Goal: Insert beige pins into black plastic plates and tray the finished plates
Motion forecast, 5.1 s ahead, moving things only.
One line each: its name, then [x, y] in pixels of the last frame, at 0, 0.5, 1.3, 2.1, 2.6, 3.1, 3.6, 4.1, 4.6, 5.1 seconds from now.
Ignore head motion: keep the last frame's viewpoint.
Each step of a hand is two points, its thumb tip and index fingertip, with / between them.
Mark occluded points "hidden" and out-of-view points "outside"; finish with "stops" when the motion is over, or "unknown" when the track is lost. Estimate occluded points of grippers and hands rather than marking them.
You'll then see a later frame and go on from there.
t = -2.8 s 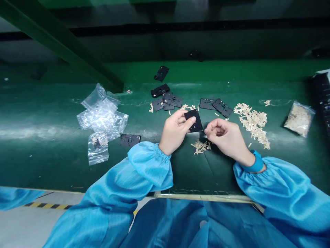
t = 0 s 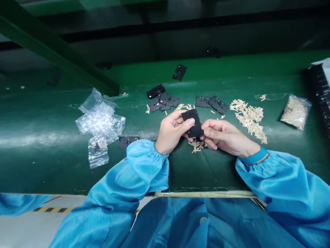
black plastic plate: [192, 123] [194, 126] [185, 128] [181, 121] [191, 133] [188, 126] [182, 123] [183, 125] [179, 110] [192, 54]
left hand: [196, 120]/[193, 116] [198, 122]/[195, 118] [197, 119]/[196, 118] [192, 115]/[192, 113] [195, 122]/[195, 122] [191, 117]/[190, 119] [191, 116]/[184, 115] [197, 119]/[186, 117] [189, 111]/[185, 110] [186, 111]/[189, 112]
right hand: [204, 131]/[203, 134] [203, 133]/[206, 137] [204, 130]/[206, 134] [199, 134]/[198, 131] [193, 142]/[193, 135] [197, 135]/[200, 129] [201, 129]/[202, 129] [200, 126]/[206, 131] [192, 113]/[201, 116] [214, 61]/[212, 60]

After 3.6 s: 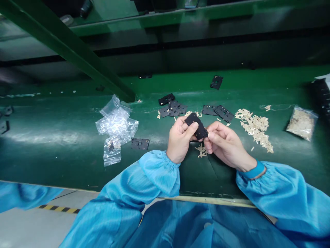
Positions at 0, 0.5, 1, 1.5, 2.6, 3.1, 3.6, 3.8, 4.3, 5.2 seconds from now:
black plastic plate: [196, 127] [196, 129] [191, 117] [204, 73] stops
black plastic plate: [217, 82] [217, 82] [217, 82] hidden [237, 79] [241, 73] [193, 129] [188, 127] [188, 126] [201, 135]
left hand: [199, 122]/[192, 122] [204, 125]/[194, 123] [197, 118]/[193, 116] [194, 118]/[196, 119] [196, 119]/[197, 119] [197, 119]/[198, 119] [195, 117]/[193, 117] [187, 112]/[189, 113] [193, 118]/[190, 111] [207, 142]/[206, 144]
right hand: [209, 134]/[209, 134] [207, 132]/[212, 137] [200, 120]/[207, 123] [221, 74]/[219, 73] [228, 83]/[239, 80] [242, 79]/[242, 74] [210, 125]/[213, 121] [214, 141]/[216, 143] [214, 148]/[216, 149] [213, 142]/[212, 141]

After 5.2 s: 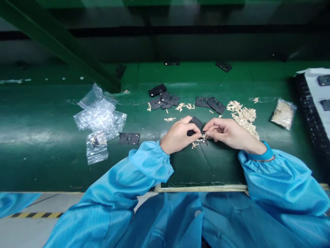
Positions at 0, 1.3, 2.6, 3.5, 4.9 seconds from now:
black plastic plate: [194, 126] [198, 126] [186, 115] [191, 118] [183, 114]
small beige pin: [203, 132] [208, 126] [199, 125] [202, 123] [202, 124]
left hand: [199, 134]/[199, 136] [203, 135]/[205, 136] [195, 122]/[197, 121] [199, 125]/[202, 124] [189, 119]/[191, 120]
right hand: [206, 134]/[205, 133] [209, 127]/[210, 124] [199, 125]/[200, 127] [201, 126]/[202, 127] [205, 128]/[205, 128]

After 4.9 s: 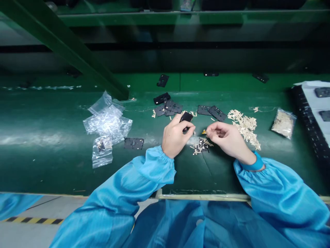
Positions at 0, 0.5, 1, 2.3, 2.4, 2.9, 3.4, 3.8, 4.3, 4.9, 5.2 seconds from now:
black plastic plate: [186, 121] [192, 125] [193, 126] [191, 122] [195, 124] [194, 127] stops
left hand: [191, 126]/[194, 127] [200, 132]/[199, 135] [199, 133]/[201, 134] [200, 130]/[201, 122] [196, 125]/[201, 118] [198, 125]/[199, 122] stops

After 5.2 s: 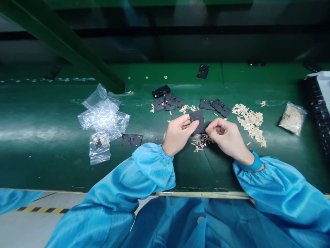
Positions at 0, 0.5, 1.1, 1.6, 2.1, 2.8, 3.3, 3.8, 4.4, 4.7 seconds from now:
black plastic plate: [197, 122] [198, 122] [202, 122] [204, 123] [201, 124] [198, 121] [196, 121] [202, 121] [214, 67] [224, 45]
black plastic plate: [203, 72] [203, 72] [203, 72] [203, 72] [203, 72] [203, 72] [203, 72] [203, 72] [203, 72] [222, 67]
left hand: [201, 122]/[202, 119] [201, 122]/[203, 118] [200, 120]/[201, 117] [203, 121]/[204, 118] [202, 122]/[204, 121] [199, 119]/[199, 117] [199, 119]/[198, 117] [202, 120]/[202, 119] [195, 114]/[196, 111] [194, 114]/[197, 114]
right hand: [206, 132]/[208, 132] [205, 129]/[209, 133] [211, 120]/[209, 130] [209, 126]/[211, 134] [208, 134]/[208, 133] [210, 124]/[207, 130] [202, 131]/[203, 130] [211, 124]/[209, 132] [209, 89]/[215, 99] [228, 58]/[230, 65]

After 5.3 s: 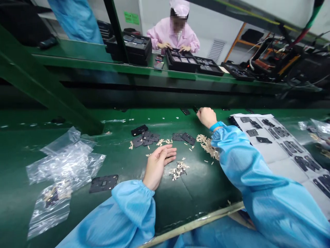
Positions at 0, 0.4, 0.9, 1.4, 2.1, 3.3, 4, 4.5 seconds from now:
black plastic plate: [196, 110] [167, 150] [165, 151] [172, 153] [173, 155] [181, 163] [171, 152] [168, 151]
small beige pin: hidden hidden [181, 166] [182, 160] [181, 161] [185, 153] [182, 158] [178, 158]
left hand: [170, 147]/[172, 145] [175, 149]/[171, 149] [169, 147]/[163, 146] [173, 156]/[179, 157] [180, 161]/[179, 164] [183, 173]/[188, 173] [178, 157]/[178, 158] [176, 156]/[176, 156]
right hand: [199, 113]/[198, 116] [179, 151]/[178, 153] [183, 164]/[184, 164] [182, 160]/[183, 162] [181, 162]/[185, 163] [186, 152]/[188, 155] [183, 160]/[184, 160] [179, 159]/[180, 160]

